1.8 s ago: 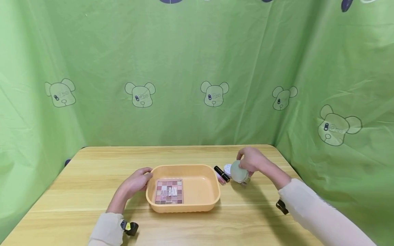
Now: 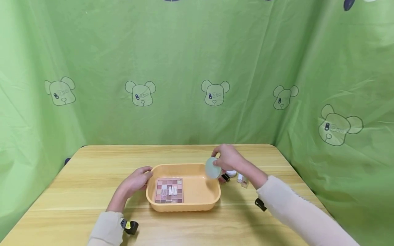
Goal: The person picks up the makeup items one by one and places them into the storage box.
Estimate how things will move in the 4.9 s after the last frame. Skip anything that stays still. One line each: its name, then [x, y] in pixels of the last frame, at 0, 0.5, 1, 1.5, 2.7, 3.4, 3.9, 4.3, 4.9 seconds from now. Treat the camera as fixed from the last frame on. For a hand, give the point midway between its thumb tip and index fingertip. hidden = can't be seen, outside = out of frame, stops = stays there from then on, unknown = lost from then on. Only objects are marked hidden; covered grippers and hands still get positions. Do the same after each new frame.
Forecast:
round flat mirror: [213, 168] [208, 173] [205, 180] [201, 185] [197, 190] [196, 191] [195, 192] stops
right hand: [222, 160] [217, 165] [213, 172] [210, 177] [208, 181] [210, 183] [209, 184] stops

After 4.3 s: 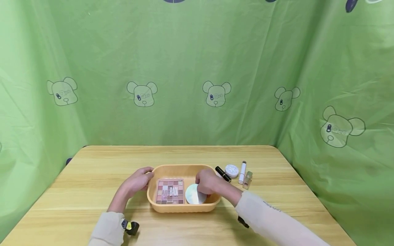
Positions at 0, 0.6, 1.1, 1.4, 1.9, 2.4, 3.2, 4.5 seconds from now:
right hand: [209, 187] [209, 188] [209, 188] [209, 189] [209, 190] [208, 190] [207, 190] [215, 165]

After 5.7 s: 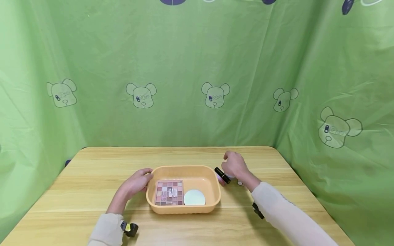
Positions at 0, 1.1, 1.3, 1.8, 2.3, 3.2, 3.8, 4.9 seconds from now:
small round white powder jar: hidden hidden hidden [230, 171] [230, 171] [230, 171] [229, 170] [228, 164]
right hand: [234, 160] [236, 165] [236, 166] [237, 167] [238, 168] [238, 169] [238, 168] [235, 160]

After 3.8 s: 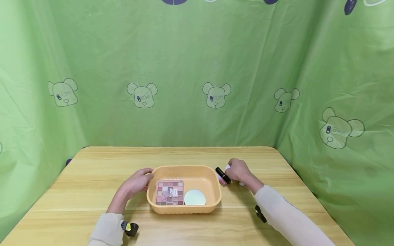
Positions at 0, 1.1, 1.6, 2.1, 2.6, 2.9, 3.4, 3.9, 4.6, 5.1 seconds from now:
small round white powder jar: [230, 170] [228, 164] [222, 162] [217, 161] [210, 164] [206, 166] [201, 170] [198, 175] [196, 179] [197, 182]
right hand: [239, 168] [236, 161] [231, 160] [225, 158] [217, 160] [213, 162] [208, 167] [205, 172] [204, 177] [204, 180]

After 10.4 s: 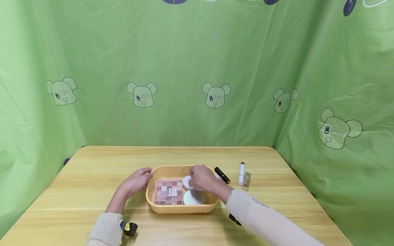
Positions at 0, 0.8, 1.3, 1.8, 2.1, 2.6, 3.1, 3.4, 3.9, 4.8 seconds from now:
right hand: [201, 179] [208, 169] [219, 161] [232, 160] [238, 164] [244, 166] [248, 168] [246, 169] [242, 171] [245, 172]

